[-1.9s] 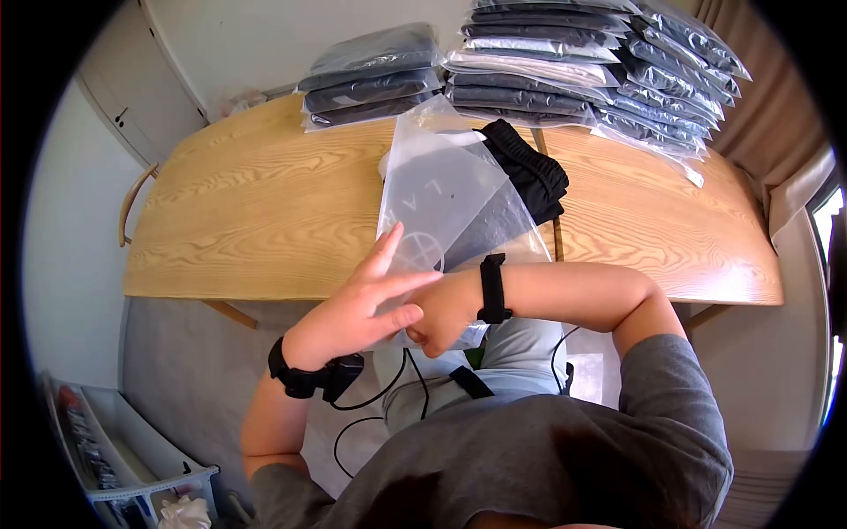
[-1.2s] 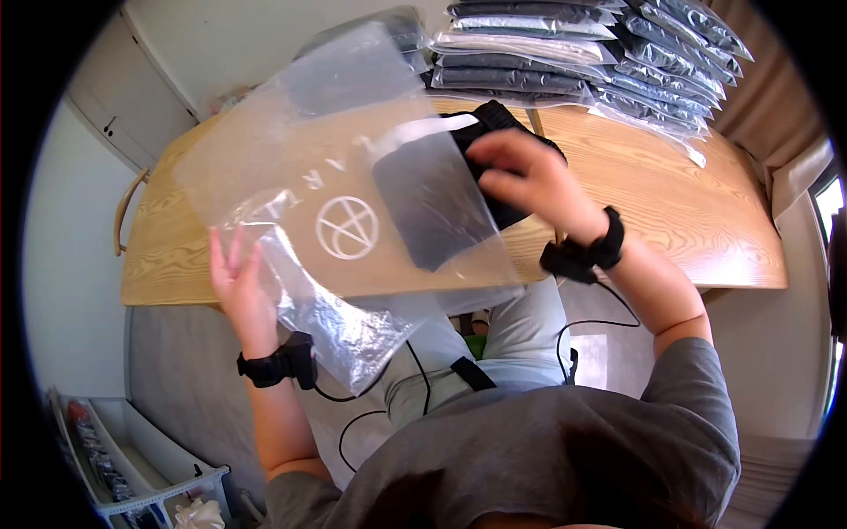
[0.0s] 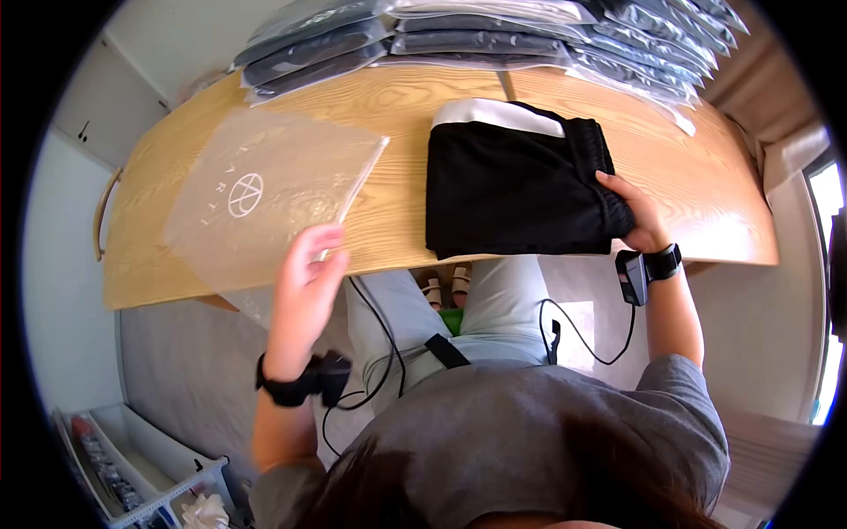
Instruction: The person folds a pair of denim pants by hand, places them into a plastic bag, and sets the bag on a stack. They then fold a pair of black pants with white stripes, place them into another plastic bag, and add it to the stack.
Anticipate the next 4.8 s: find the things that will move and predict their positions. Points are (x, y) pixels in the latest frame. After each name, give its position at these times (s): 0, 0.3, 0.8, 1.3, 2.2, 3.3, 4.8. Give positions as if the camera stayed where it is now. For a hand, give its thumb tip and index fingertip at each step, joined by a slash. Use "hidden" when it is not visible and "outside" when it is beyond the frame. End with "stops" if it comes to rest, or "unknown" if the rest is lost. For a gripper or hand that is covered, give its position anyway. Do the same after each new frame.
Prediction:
black pants with white stripe: (519, 183) (536, 190) (512, 205) (492, 217) (521, 207) (520, 169) (463, 226)
left hand: (345, 251)/(340, 226) (453, 183)/(438, 190) (461, 207)/(452, 176) (413, 241)/(402, 200) (570, 267)/(531, 176) (405, 247)/(471, 267) (411, 238)/(435, 213)
right hand: (597, 175)/(580, 175) (608, 190)/(616, 170) (568, 210)/(591, 151) (554, 218)/(578, 152) (579, 181)/(536, 193) (544, 206)/(545, 179) (524, 250)/(496, 197)

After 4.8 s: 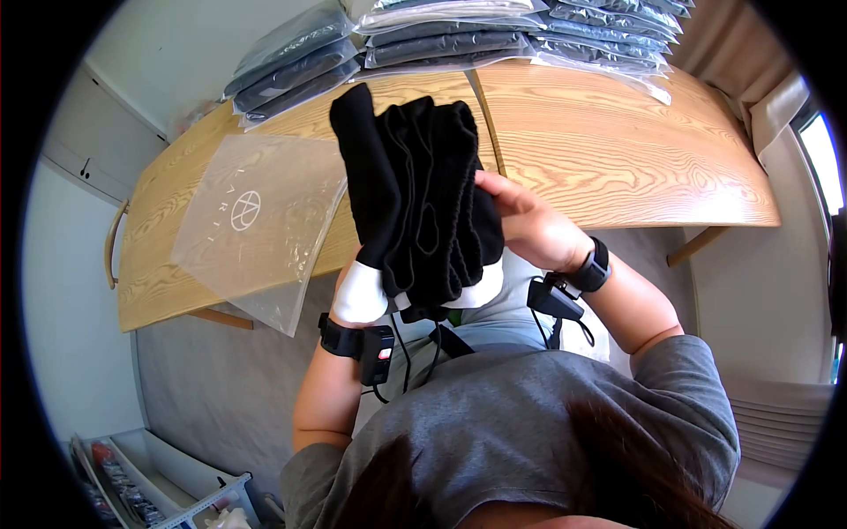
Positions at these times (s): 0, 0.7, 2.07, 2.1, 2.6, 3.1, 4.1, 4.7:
clear plastic bag with white logo: (261, 220) (261, 220) (245, 220) (245, 220) (216, 210) (217, 194) (238, 214) (249, 219)
black pants with white stripe: (421, 205) (440, 229) (385, 243) (377, 245) (327, 247) (266, 180) (256, 217) (265, 216)
left hand: (378, 221)/(402, 201) (402, 264)/(355, 198) (256, 292)/(258, 253) (254, 294)/(257, 252) (236, 287)/(210, 215) (262, 259)/(264, 187) (269, 284)/(259, 225) (291, 304)/(295, 265)
right hand: (482, 221)/(453, 178) (457, 249)/(440, 211) (387, 270)/(377, 227) (380, 272)/(370, 228) (321, 258)/(316, 233) (284, 202)/(282, 201) (232, 217)/(230, 214) (260, 299)/(227, 273)

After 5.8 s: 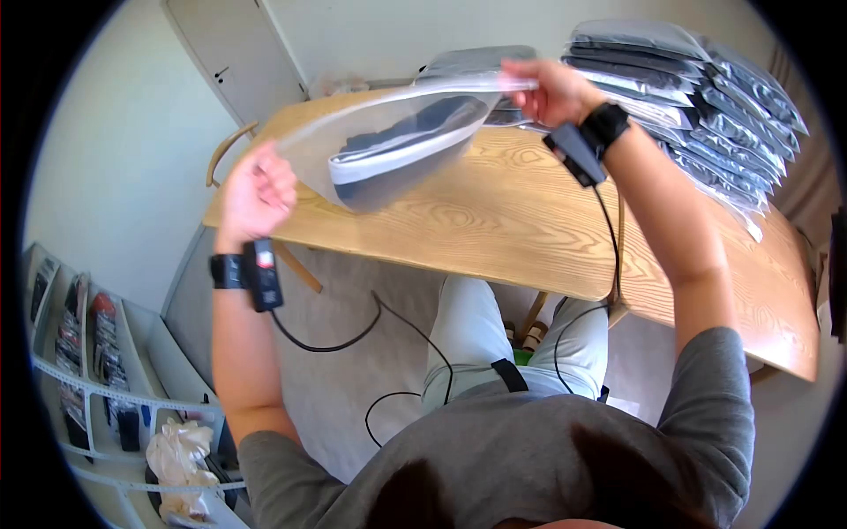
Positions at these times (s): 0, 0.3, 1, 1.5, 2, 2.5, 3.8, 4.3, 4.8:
clear plastic bag with white logo: (390, 139) (454, 84) (558, 187) (532, 257) (535, 255) (537, 242) (538, 238) (536, 246) (558, 182)
black pants with white stripe: (404, 152) (472, 145) (558, 162) (545, 198) (546, 197) (546, 192) (547, 195) (539, 196) (552, 134)
left hand: (269, 139)/(255, 169) (211, 14)/(199, 43) (385, 156)/(383, 184) (411, 278)/(412, 232) (465, 257)/(493, 236) (465, 254)/(484, 243) (467, 247)/(490, 235) (452, 261)/(478, 252) (462, 163)/(475, 156)
right hand: (504, 59)/(500, 76) outside (707, 226)/(689, 237) (634, 304)/(638, 269) (626, 285)/(611, 244) (612, 273)/(615, 256) (615, 274)/(614, 260) (611, 282)/(608, 269) (654, 196)/(645, 185)

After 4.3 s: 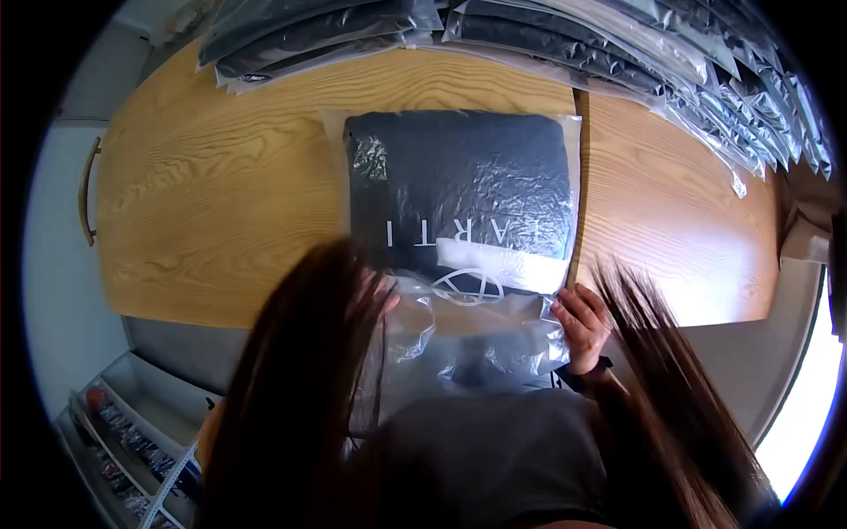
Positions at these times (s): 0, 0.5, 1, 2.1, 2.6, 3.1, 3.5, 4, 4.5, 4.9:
clear plastic bag with white logo: (461, 258) (491, 281) (481, 239) (453, 219) (453, 219) (452, 210) stops
black pants with white stripe: (458, 198) (481, 183) (473, 350) (456, 223) (454, 222) (455, 204) (452, 191) (453, 198) (455, 195) (455, 190)
left hand: (362, 324)/(388, 303) (322, 309)/(336, 286) (65, 176)/(166, 160) (343, 230)/(366, 267) (342, 237)/(359, 270) (456, 249)/(449, 172) (452, 253)/(441, 175) (451, 246)/(442, 175) (426, 238)/(437, 179) (423, 235)/(438, 175)
right hand: (559, 308)/(556, 298) (643, 293)/(637, 273) (740, 218)/(738, 153) (581, 239)/(565, 260) (434, 268)/(435, 212) (455, 259)/(449, 203) (451, 262)/(446, 201) (452, 257)/(445, 201) (480, 235)/(475, 184) unknown

